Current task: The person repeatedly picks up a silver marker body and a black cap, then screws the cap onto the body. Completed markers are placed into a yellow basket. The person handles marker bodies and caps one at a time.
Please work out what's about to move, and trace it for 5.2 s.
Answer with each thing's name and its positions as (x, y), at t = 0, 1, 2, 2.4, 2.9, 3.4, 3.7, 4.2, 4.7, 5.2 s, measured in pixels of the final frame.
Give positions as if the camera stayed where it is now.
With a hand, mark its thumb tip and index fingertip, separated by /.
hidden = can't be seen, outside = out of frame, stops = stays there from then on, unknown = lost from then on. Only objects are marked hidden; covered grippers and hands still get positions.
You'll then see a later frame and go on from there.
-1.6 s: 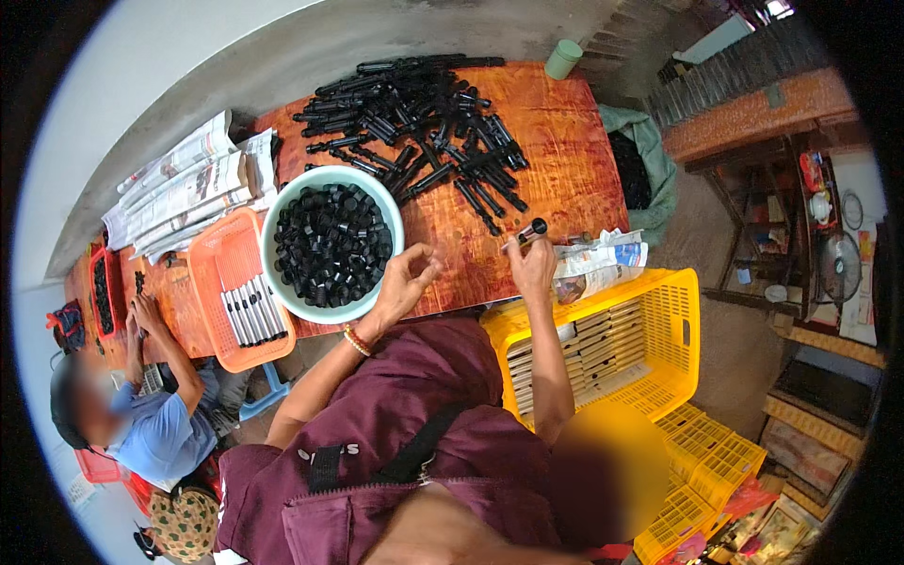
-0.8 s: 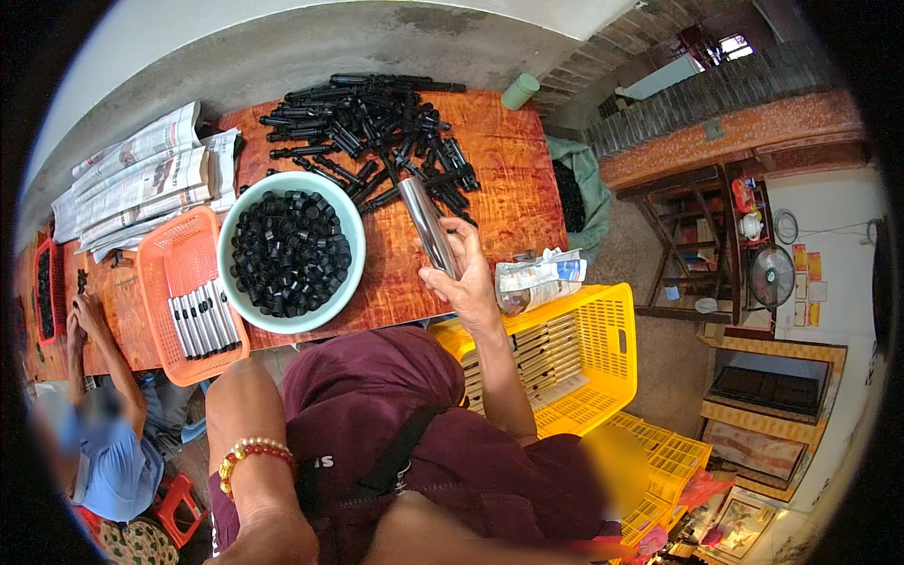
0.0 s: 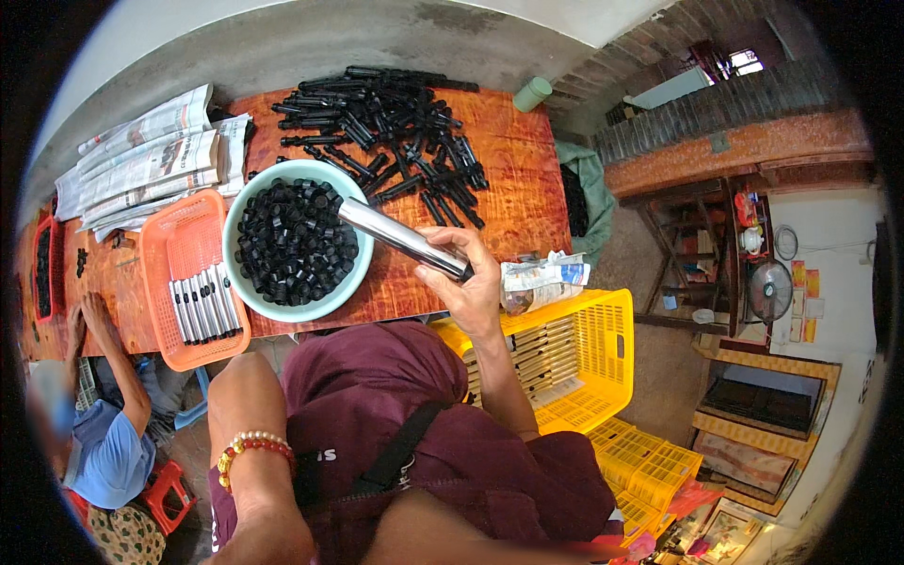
silver metal marker body: (404, 239) (334, 238) (326, 265) (315, 271) (239, 309) (272, 312) (291, 280) (368, 267) (371, 274) (376, 302)
black plastic cap: hidden hidden hidden hidden hidden hidden hidden (381, 239) (391, 250) (406, 266)
right hand: (419, 268)/(434, 238) (385, 285)/(402, 239) (384, 307)/(390, 283) (357, 321)/(373, 309) (371, 279)/(376, 274) (339, 251)/(339, 248) (341, 253)/(338, 241) (390, 244)/(385, 224) (397, 261)/(391, 236) (412, 272)/(395, 255)

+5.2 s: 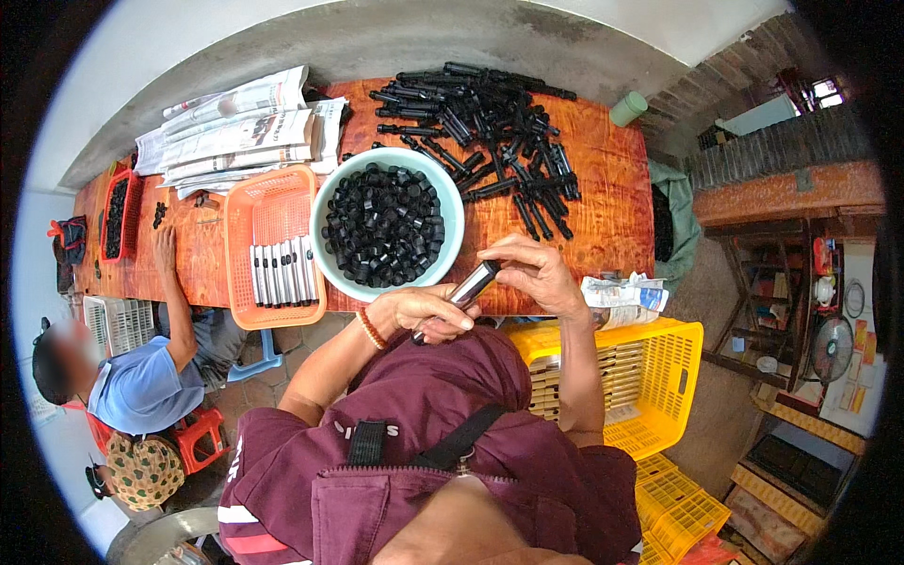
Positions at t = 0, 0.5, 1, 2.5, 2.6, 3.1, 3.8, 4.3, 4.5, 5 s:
silver metal marker body: (458, 298) (481, 301) (479, 332) (485, 337) (483, 338) (488, 340) (494, 284) (488, 281) (493, 274) (489, 284)
black plastic cap: (492, 267) (515, 294) hidden hidden hidden hidden (536, 282) (509, 281) (505, 274) (493, 281)
left hand: (469, 325)/(464, 317) (485, 336)/(454, 330) (482, 365)/(471, 353) (472, 331)/(473, 331) (474, 339)/(473, 334) (485, 350)/(480, 338) (471, 297)/(480, 280) (485, 296)/(495, 272) (488, 286)/(499, 263) (477, 283)/(487, 270)
right hand: (497, 274)/(482, 255) (500, 282)/(486, 279) (462, 276)/(457, 281) (492, 314)/(485, 316) (493, 312)/(485, 317) (507, 301)/(493, 314) (504, 304)/(513, 265) (492, 292)/(502, 267) (493, 283)/(506, 263) (481, 284)/(496, 277)

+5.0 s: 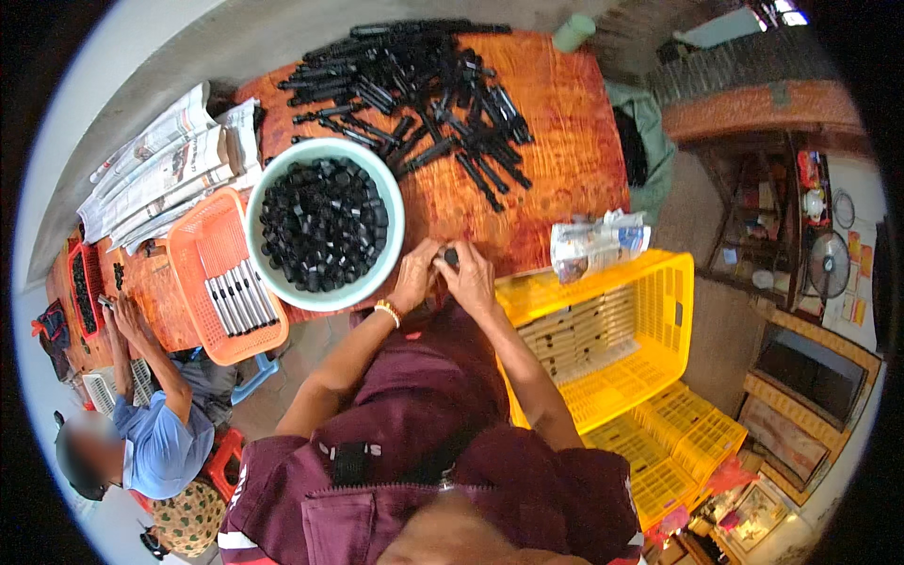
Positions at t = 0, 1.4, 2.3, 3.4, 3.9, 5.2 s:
black plastic cap: (451, 256) (439, 261) (451, 237) (465, 244) stops
short dark metal rod: hidden hidden (526, 267) (463, 263) (482, 252) (461, 275)
left hand: (435, 261)/(443, 244) (434, 263)/(439, 241) (446, 263)/(441, 250) (453, 270)/(446, 255) stops
right hand: (438, 263)/(452, 252) (590, 218)/(591, 218) (521, 277)/(522, 257) (451, 278)/(457, 260) (478, 263)/(480, 244) (461, 286)/(456, 273)

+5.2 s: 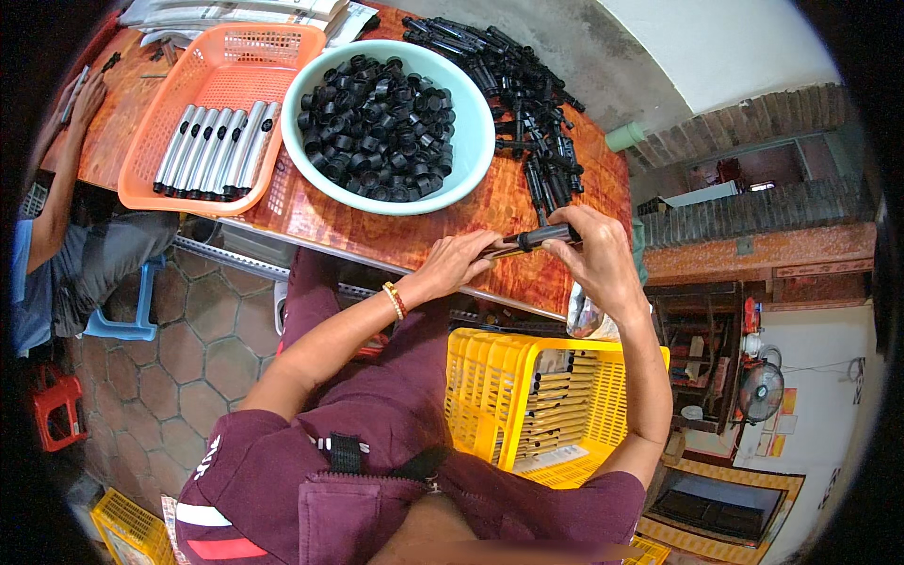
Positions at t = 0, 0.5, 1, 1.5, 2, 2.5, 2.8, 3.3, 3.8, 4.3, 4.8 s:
silver metal marker body: (500, 247) (501, 249) (497, 248) (496, 245) (470, 236) (460, 250) (458, 257) (452, 266) (433, 247) (201, 99) hidden
black plastic cap: (525, 242) (526, 242) (520, 241) (517, 236) (471, 291) (459, 307) (452, 317) (464, 229) (453, 198) (213, 61) hidden
short dark metal rod: (551, 234) (537, 237) (537, 234) (574, 245) (616, 272) (603, 259) (600, 262) (600, 261) (603, 267) stops
left hand: (490, 263)/(495, 243) (490, 263)/(498, 241) (491, 264)/(495, 241) (490, 261)/(495, 237) (481, 253)/(483, 233) (466, 267)/(474, 237) (461, 280)/(474, 238) (445, 296)/(475, 255) (443, 269)/(457, 224) (215, 102)/(211, 100) (235, 104)/(233, 92)
right hand: (553, 242)/(559, 222) (547, 249)/(548, 234) (536, 241)/(544, 230) (564, 256)/(571, 238) (614, 266)/(617, 257) (598, 249)/(610, 250) (594, 256)/(605, 257) (591, 256)/(606, 256) (621, 249)/(637, 250) (539, 313)/(548, 303) (603, 348)/(610, 342)

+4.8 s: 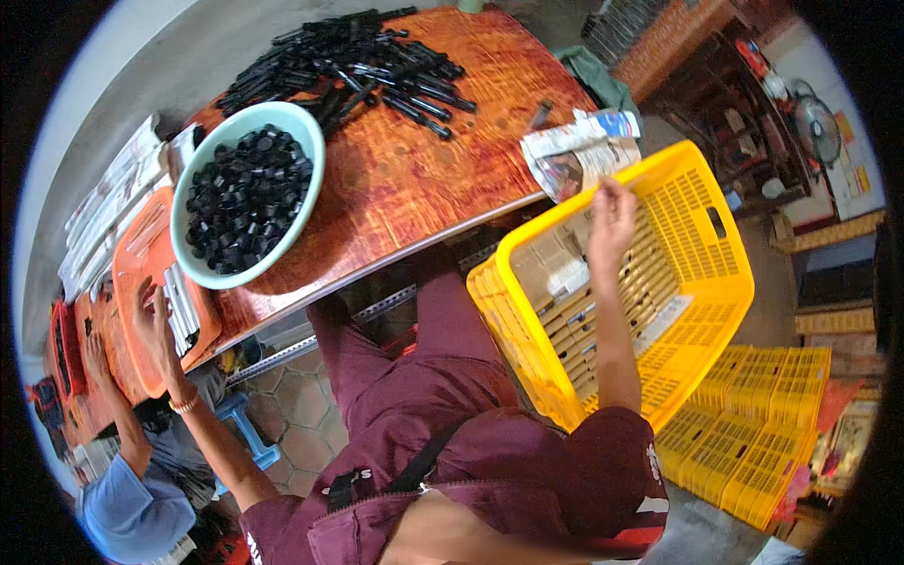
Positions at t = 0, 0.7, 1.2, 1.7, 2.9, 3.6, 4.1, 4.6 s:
silver metal marker body: hidden (543, 309) (620, 251) (415, 252) (366, 281) (305, 271) (296, 262) (320, 256)
long black plastic insert: hidden hidden hidden hidden (392, 281) (411, 268) (396, 315) (408, 319)
left hand: (156, 287)/(152, 279) (318, 277)/(317, 268) (345, 273)/(349, 266) (441, 268)/(438, 272) (391, 302)/(398, 286) (291, 260)/(323, 262) (271, 251)/(310, 249) (304, 250)/(346, 256)
right hand: (596, 194)/(601, 182) (541, 295)/(548, 298) (653, 222)/(657, 238) (407, 205)/(431, 215) (419, 249)/(393, 226) (399, 236)/(382, 251) (375, 305)/(375, 309) (379, 295)/(382, 305)

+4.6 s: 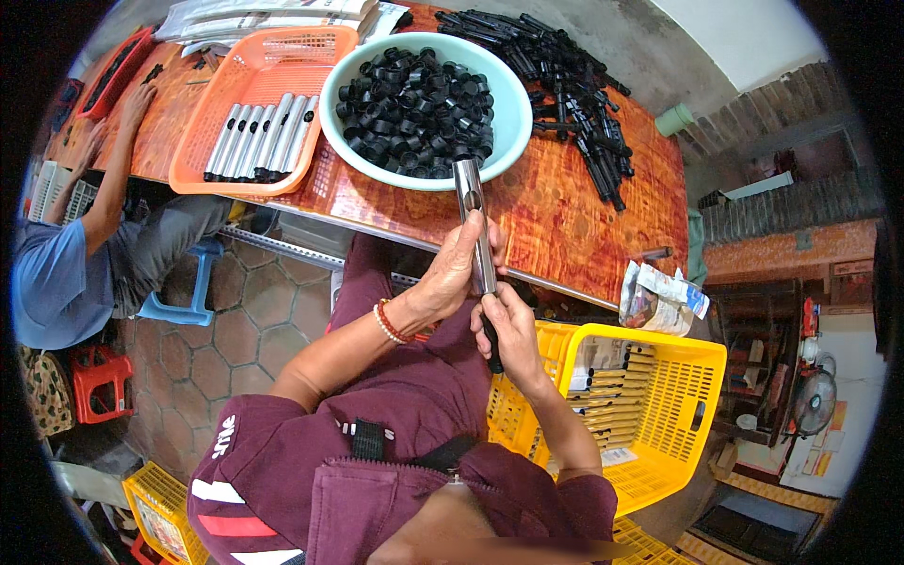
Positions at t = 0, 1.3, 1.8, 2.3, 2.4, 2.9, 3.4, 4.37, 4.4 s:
silver metal marker body: (476, 226) hidden (459, 230) (444, 227) (442, 229) (421, 199) (445, 208) hidden hidden
long black plastic insert: (492, 328) (492, 303) (491, 302) (485, 300) (486, 301) (495, 278) (513, 287) (531, 299) (531, 299)
right hand: (488, 293)/(475, 299) (495, 300)/(488, 315) (482, 296)/(484, 294) (474, 311)/(499, 314) (475, 310)/(499, 314) (518, 303)/(534, 254) (545, 318)/(549, 233) (576, 306)/(564, 242) (580, 304)/(565, 241)

